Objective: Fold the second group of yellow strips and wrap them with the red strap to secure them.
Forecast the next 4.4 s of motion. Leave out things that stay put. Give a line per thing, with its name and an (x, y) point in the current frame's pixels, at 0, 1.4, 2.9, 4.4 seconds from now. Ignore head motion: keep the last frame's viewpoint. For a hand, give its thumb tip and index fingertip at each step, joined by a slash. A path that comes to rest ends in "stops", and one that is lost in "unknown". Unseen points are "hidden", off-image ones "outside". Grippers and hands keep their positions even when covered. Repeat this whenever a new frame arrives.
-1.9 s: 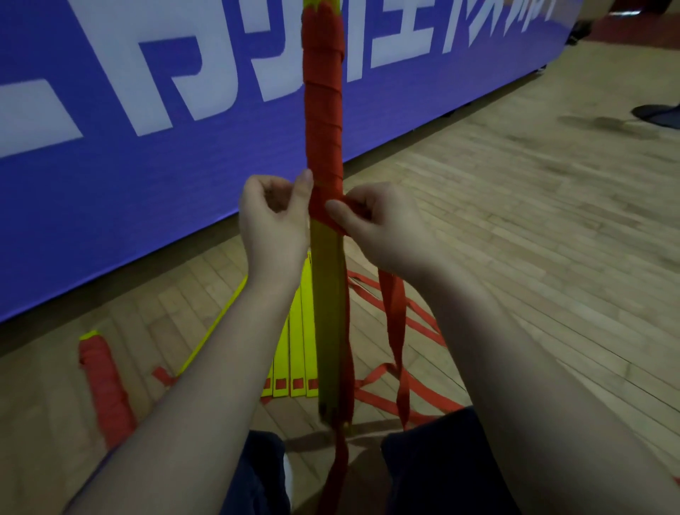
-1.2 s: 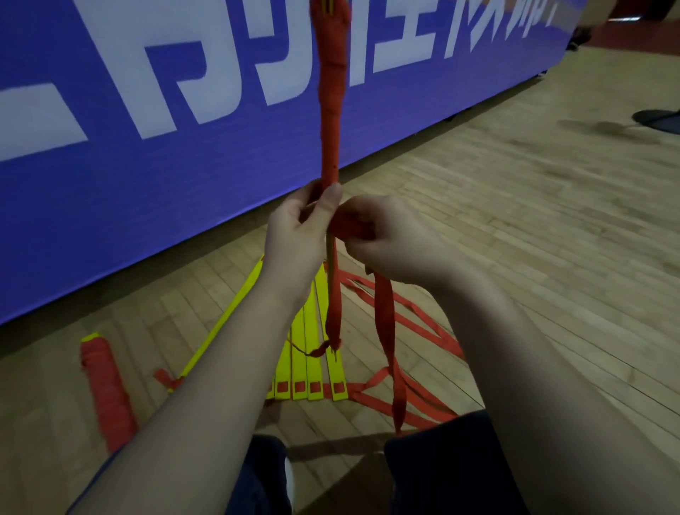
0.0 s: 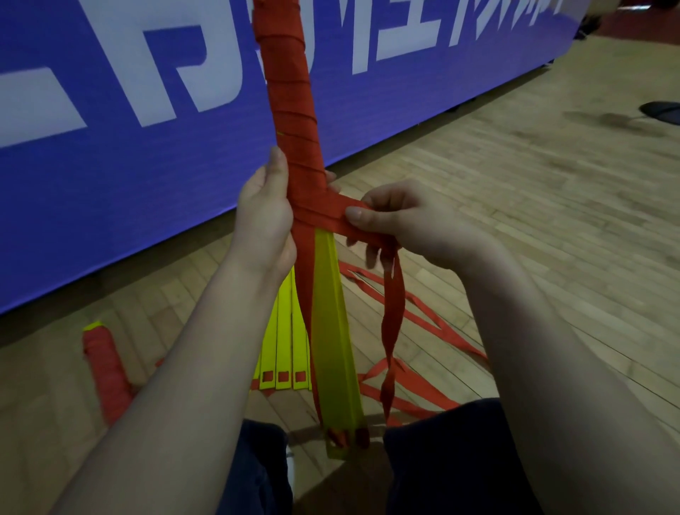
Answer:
yellow strip bundle with red strap: (309, 196) (308, 192) (316, 179) (297, 189)
left hand: (274, 150)/(310, 161) (290, 158)/(312, 159) (308, 165)/(322, 169) (283, 161)/(302, 168)
right hand: (346, 214)/(350, 232) (336, 222)/(348, 242) (336, 234)/(353, 240) (336, 202)/(374, 211)

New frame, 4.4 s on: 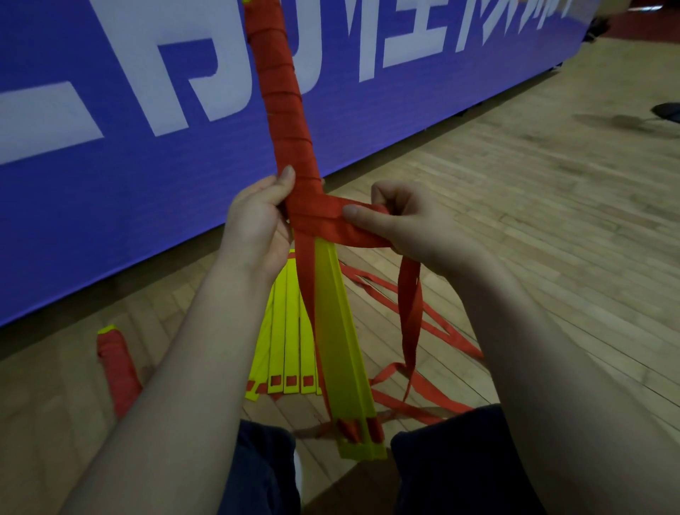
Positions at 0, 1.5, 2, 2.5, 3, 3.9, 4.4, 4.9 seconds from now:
yellow strip bundle with red strap: (305, 196) (312, 213) (313, 202) (345, 195) (340, 194) (297, 195) (295, 209) (293, 210)
left hand: (292, 170)/(310, 176) (299, 151)/(325, 176) (295, 161)/(326, 179) (322, 166)/(363, 198) (333, 181)/(359, 191) (273, 162)/(315, 176) (267, 165)/(300, 187) (272, 183)/(295, 185)
right hand: (343, 209)/(381, 218) (346, 206)/(358, 217) (328, 227)/(357, 248) (340, 204)/(369, 228) (341, 251)/(346, 230) (354, 209)/(363, 230) (333, 233)/(332, 244) (321, 248)/(329, 264)

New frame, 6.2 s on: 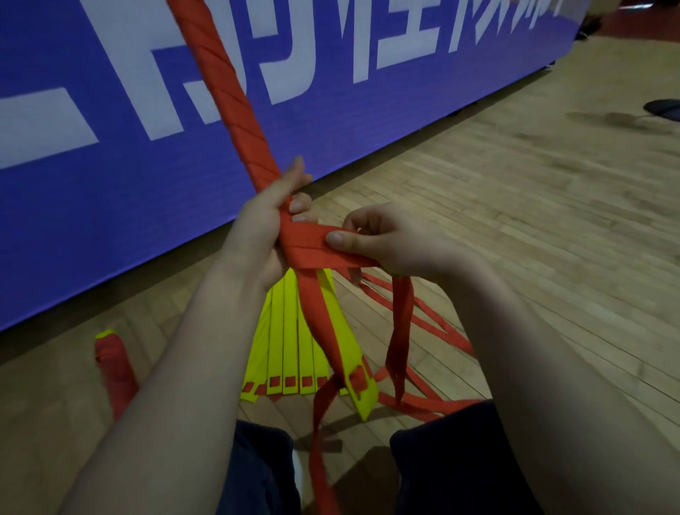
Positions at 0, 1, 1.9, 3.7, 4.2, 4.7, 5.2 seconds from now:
yellow strip bundle with red strap: (266, 175) (289, 211) (296, 187) (303, 163) (312, 166) (303, 161) (291, 170)
left hand: (298, 155)/(311, 181) (259, 164)/(296, 195) (336, 197)/(312, 189) (259, 156)/(311, 182) (315, 194)/(326, 196) (300, 186)/(317, 192) (286, 172)/(314, 182)
right hand: (324, 236)/(340, 254) (306, 270)/(332, 283) (310, 259)/(337, 268) (312, 240)/(306, 219) (332, 249)/(321, 230) (338, 237)/(351, 263) (325, 231)/(345, 255)

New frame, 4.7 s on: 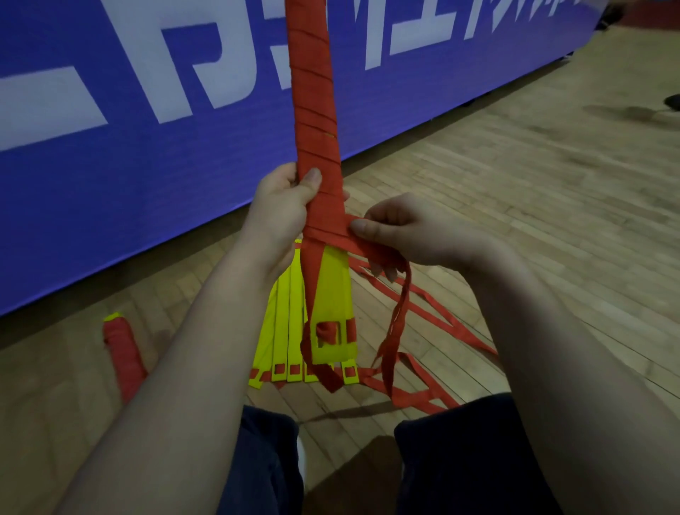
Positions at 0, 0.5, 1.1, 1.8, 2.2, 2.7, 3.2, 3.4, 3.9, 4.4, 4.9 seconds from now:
yellow strip bundle with red strap: (318, 143) (306, 152) (297, 151) (301, 125) (326, 137) (300, 135) (295, 151) (294, 151) (303, 145) (336, 120) (311, 120)
left hand: (314, 170)/(331, 177) (300, 155)/(328, 166) (295, 139)/(341, 166) (333, 161)/(318, 151) (347, 177)/(337, 158) (308, 151)/(343, 159) (273, 153)/(312, 162) (269, 148)/(313, 151) (303, 152)/(339, 165) (322, 152)/(356, 169) (306, 149)/(328, 178)
right hand: (352, 223)/(364, 251) (341, 215)/(360, 241) (322, 229)/(339, 248) (314, 247)/(333, 224) (332, 234)/(347, 243) (338, 226)/(359, 248) (321, 233)/(332, 263) (315, 237)/(321, 260) (306, 251)/(311, 263) (318, 202)/(321, 204) (329, 237)/(337, 235)

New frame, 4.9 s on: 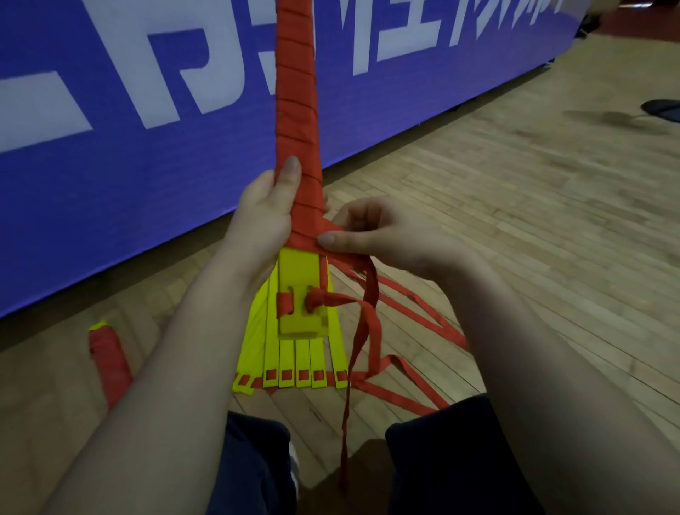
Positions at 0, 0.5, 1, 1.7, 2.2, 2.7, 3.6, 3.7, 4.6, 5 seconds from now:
yellow strip bundle with red strap: (297, 127) (280, 126) (295, 145) (285, 141) (269, 156) (306, 186) (281, 132) (286, 142) (251, 149) (297, 118)
left hand: (293, 156)/(315, 184) (273, 147)/(298, 180) (265, 146)/(307, 174) (301, 193)/(329, 172) (289, 194)/(314, 185) (306, 203)/(320, 216) unknown
right hand: (317, 243)/(325, 241) (326, 251)/(345, 248) (331, 238)/(331, 251) (300, 246)/(325, 272) (314, 241)/(316, 251) (317, 240)/(334, 258) (317, 252)/(318, 268) (319, 247)/(330, 268) (292, 280)/(315, 284) (310, 249)/(323, 233)

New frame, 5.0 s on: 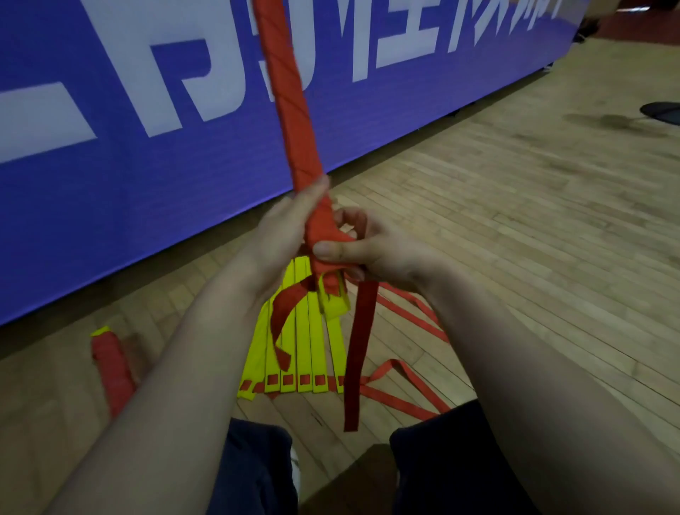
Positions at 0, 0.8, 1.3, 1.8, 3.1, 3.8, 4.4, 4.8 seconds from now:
yellow strip bundle with red strap: (296, 127) (293, 125) (283, 125) (251, 125) (152, 199) (231, 132) (315, 132) (328, 122)
left hand: (322, 177)/(339, 202) (337, 205)/(346, 202) (348, 241)/(349, 201) (324, 214)/(327, 176) (284, 169)/(280, 169) (342, 224)/(345, 207) (355, 218)/(361, 208) (357, 219)/(366, 191)
right hand: (309, 255)/(322, 239) (347, 260)/(332, 228) (349, 252)/(342, 213) (360, 201)/(362, 206) (307, 245)/(325, 250) (349, 212)/(350, 210) (353, 188)/(363, 207) (356, 176)/(349, 174)

